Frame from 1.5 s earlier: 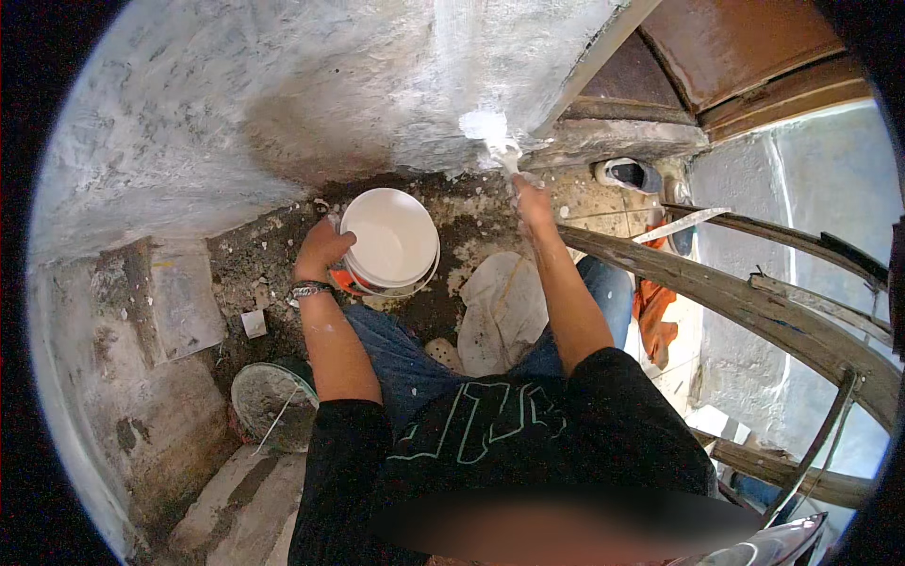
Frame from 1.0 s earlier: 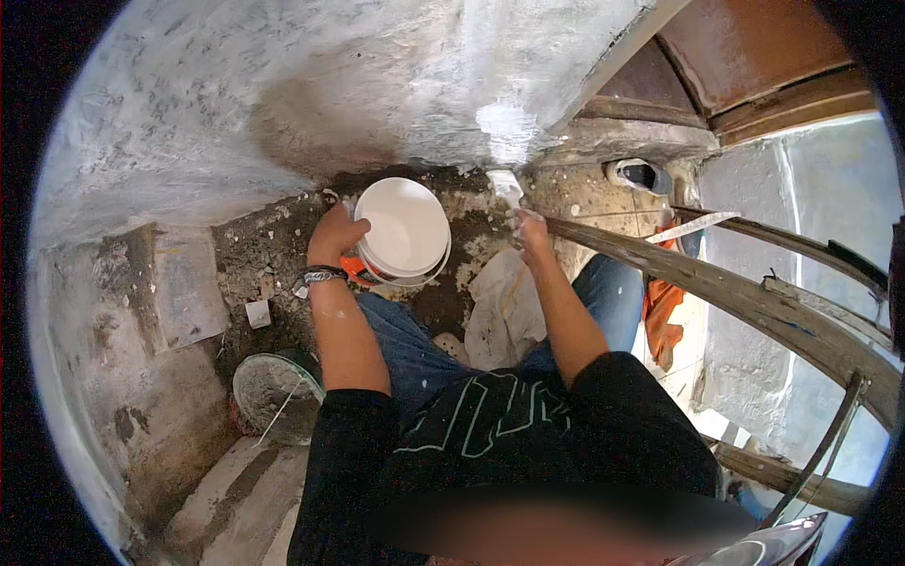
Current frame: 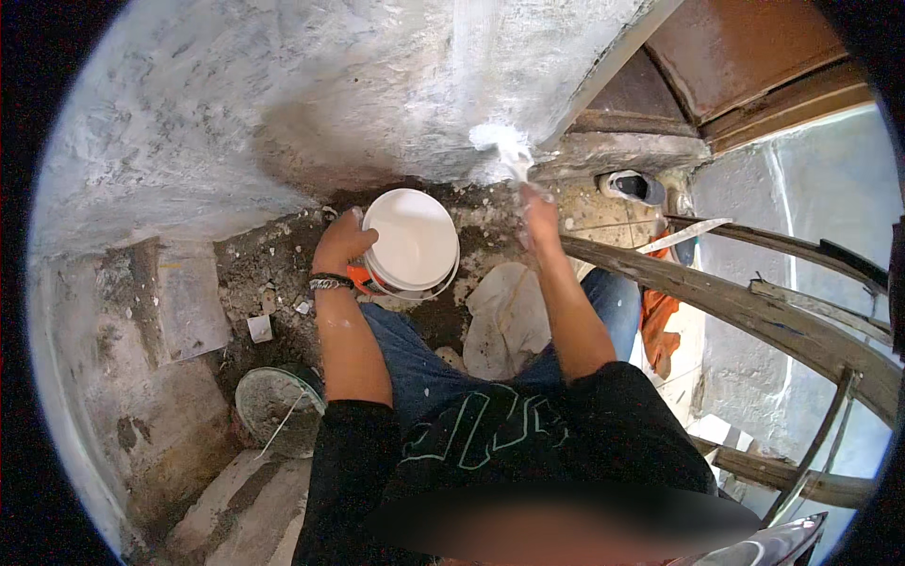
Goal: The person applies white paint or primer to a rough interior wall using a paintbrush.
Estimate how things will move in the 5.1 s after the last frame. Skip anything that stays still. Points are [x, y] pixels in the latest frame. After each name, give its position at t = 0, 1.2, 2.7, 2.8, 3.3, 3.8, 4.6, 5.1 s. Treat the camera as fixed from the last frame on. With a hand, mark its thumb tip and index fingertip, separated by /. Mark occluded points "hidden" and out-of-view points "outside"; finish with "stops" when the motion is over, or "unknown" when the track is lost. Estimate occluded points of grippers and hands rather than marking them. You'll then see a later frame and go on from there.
white paintbrush: [518, 163] [620, 65] [591, 85] [638, 55] [484, 206] [489, 197] [533, 184] [502, 182]
left hand: [373, 235]/[361, 223] [373, 228]/[363, 217] [382, 227]/[377, 212] [381, 227]/[375, 214] [376, 239]/[367, 228] stops
right hand: [522, 181]/[520, 187] [642, 137]/[633, 130] [607, 146]/[585, 148] [648, 134]/[619, 129] [491, 219]/[495, 227] [495, 203]/[493, 211] [518, 213]/[528, 212] [504, 211]/[517, 208]

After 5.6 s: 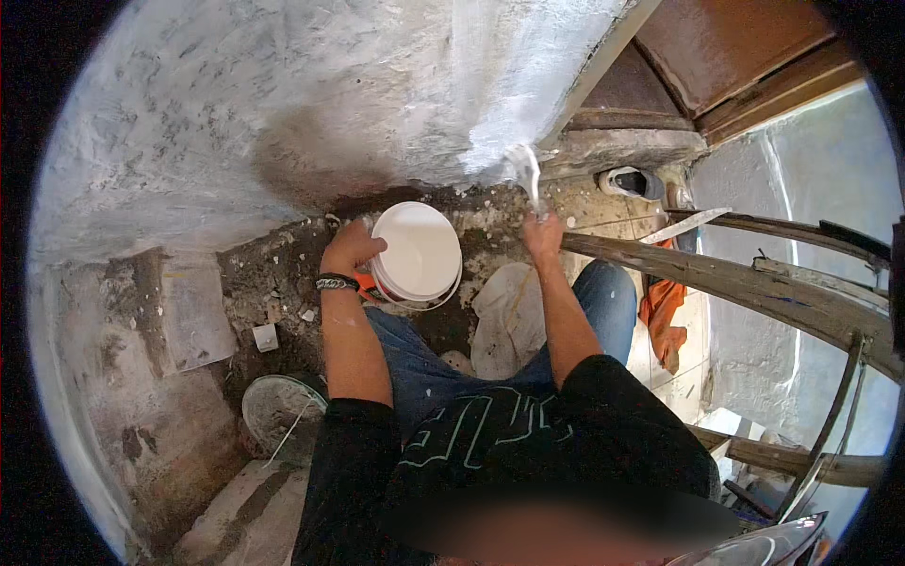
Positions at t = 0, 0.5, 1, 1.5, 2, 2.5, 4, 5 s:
white paintbrush: [529, 174] [528, 202] [541, 200] [488, 190] [496, 194] [539, 106] [476, 193] [501, 193]
left hand: [386, 246]/[368, 230] [393, 239]/[383, 225] [394, 244]/[382, 232] [388, 244]/[378, 230] [390, 247]/[377, 235] [393, 234]/[385, 220] [384, 251]/[372, 235] [372, 245]/[360, 232]
right hand: [530, 213]/[539, 210] [526, 230]/[540, 229] [532, 214]/[534, 223] [488, 210]/[490, 220] [502, 208]/[513, 209] [556, 157]/[547, 167] [479, 206]/[478, 218] [480, 211]/[474, 220]

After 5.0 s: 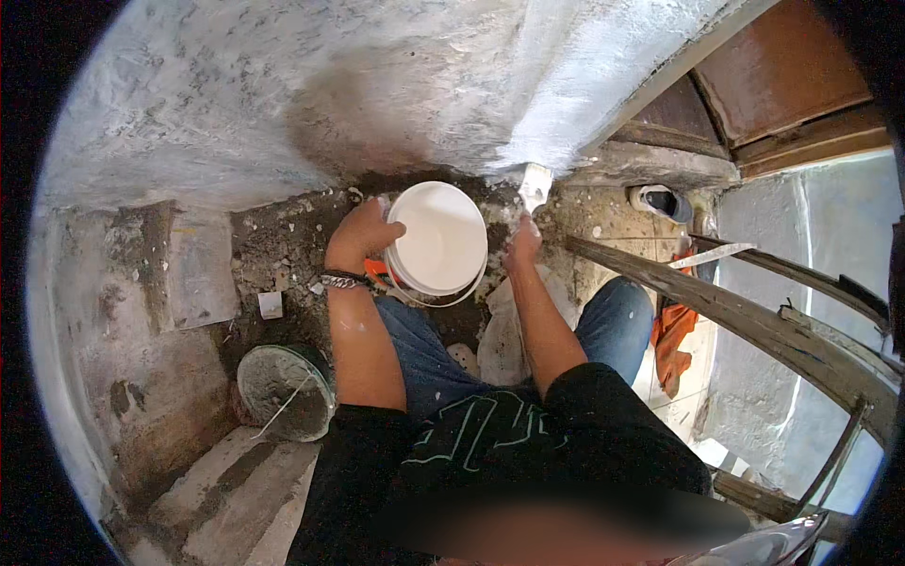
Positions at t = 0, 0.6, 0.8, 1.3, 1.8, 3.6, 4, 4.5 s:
orange and white paint bucket: [434, 241] [430, 239] [430, 237] [431, 243] [428, 241] [414, 227] [417, 223] [439, 218]
white paintbrush: [533, 192] [509, 189] [483, 180] [454, 190] [527, 200] [515, 191] [558, 111] [544, 149]
left hand: [398, 228]/[385, 212] [400, 229]/[390, 213] [401, 226]/[392, 210] [394, 233]/[385, 217] [394, 229]/[380, 221] [377, 218]/[364, 206] [380, 215]/[368, 201] [405, 206]/[395, 193]
right hand: [509, 208]/[501, 216] [497, 206]/[491, 214] [486, 209]/[499, 214] [469, 230]/[479, 231] [497, 218]/[505, 226] [514, 204]/[515, 212] [552, 154]/[539, 163] [527, 187]/[550, 189]

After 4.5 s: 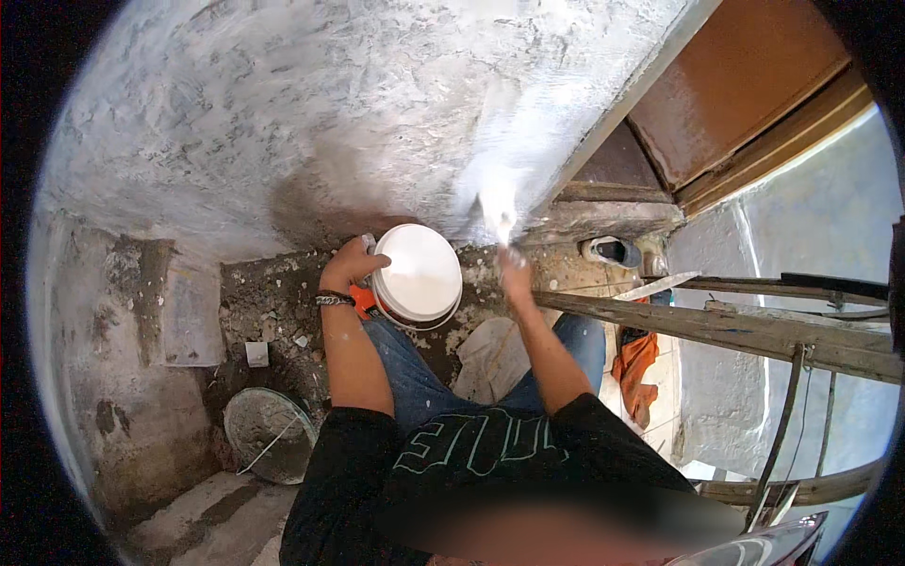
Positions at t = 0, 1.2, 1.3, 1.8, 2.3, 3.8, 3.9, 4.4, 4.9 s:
orange and white paint bucket: [414, 273] [416, 279] [416, 279] [405, 282] [418, 280] [379, 375] [441, 287] [754, 351] [647, 52]
white paintbrush: [501, 212] [516, 161] [543, 131] [482, 272] [556, 164] [687, 55] [682, 126] [689, 81] [693, 19]
left hand: [387, 262]/[377, 252] [394, 264]/[386, 254] [393, 263]/[384, 253] [380, 268]/[368, 262] [394, 277]/[379, 266] [119, 392]/[145, 340] [141, 388]/[167, 289] [798, 369]/[543, 163] outside/[445, 17]
right hand: [487, 245]/[507, 246] [518, 204]/[505, 216] [547, 183]/[533, 198] [483, 277]/[489, 293] [563, 201]/[550, 209] [738, 95]/[719, 155] [757, 238]/[712, 250] [649, 403]/[631, 376] [825, 216]/[796, 154]

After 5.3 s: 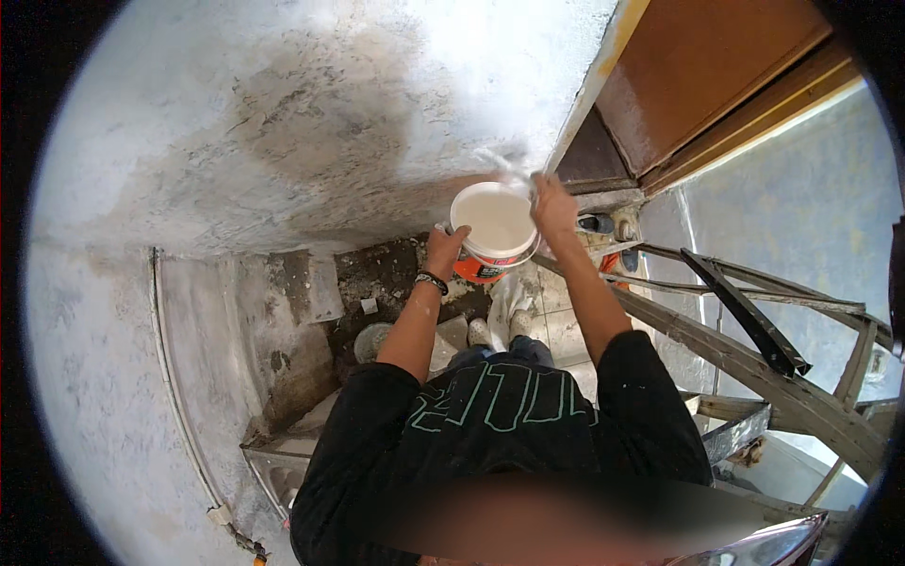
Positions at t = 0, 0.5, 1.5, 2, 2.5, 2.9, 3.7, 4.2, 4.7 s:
orange and white paint bucket: [493, 228] [447, 282] [442, 302] [438, 308] [436, 318] [441, 313] [431, 329] [434, 332] [444, 317]
white paintbrush: [509, 168] [523, 183] [508, 173] [527, 207] [519, 206] [538, 161] [500, 201] [518, 206] [557, 154]
left hand: [467, 226]/[463, 228] [426, 293]/[419, 290] [425, 318]/[416, 317] [420, 322]/[413, 316] [417, 334]/[404, 329] [421, 327]/[415, 323] [408, 338]/[404, 349] [414, 351]/[403, 344] [421, 335]/[416, 328]
right hand: [535, 201]/[538, 182] [548, 213]/[552, 195] [519, 194]/[531, 189] [528, 216]/[539, 212] [517, 219]/[532, 219] [549, 184]/[561, 184] [506, 213]/[515, 211] [517, 219]/[529, 221] [569, 178]/[578, 178]

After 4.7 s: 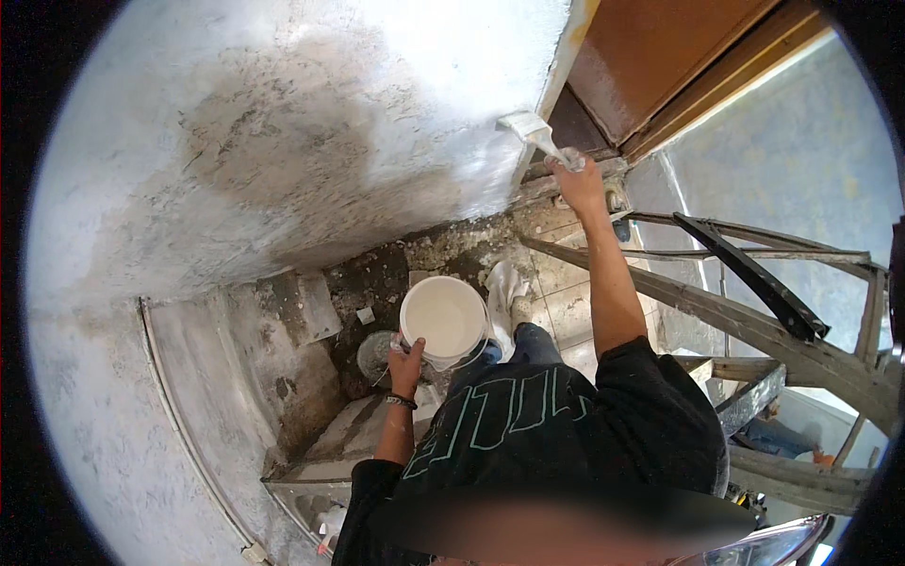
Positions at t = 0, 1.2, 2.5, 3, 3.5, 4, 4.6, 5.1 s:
orange and white paint bucket: [443, 320] [421, 329] [420, 338] [420, 333] [416, 334] [412, 344] [414, 360] [417, 358]
white paintbrush: [536, 134] [519, 189] [526, 182] [526, 160] [496, 137] [468, 163] [475, 222] [473, 225]
left hand: [422, 342]/[416, 335] [400, 352]/[391, 344] [396, 355]/[387, 352] [397, 355]/[387, 346] [400, 356]/[381, 347] [390, 363]/[379, 356] [396, 380]/[390, 380] [398, 380]/[393, 379]
right hand: [552, 158]/[561, 157] [514, 198]/[508, 207] [527, 202]/[528, 205] [528, 181]/[531, 183] [505, 172]/[493, 175] [483, 188]/[486, 192] [475, 233]/[476, 240] [475, 229]/[473, 235]

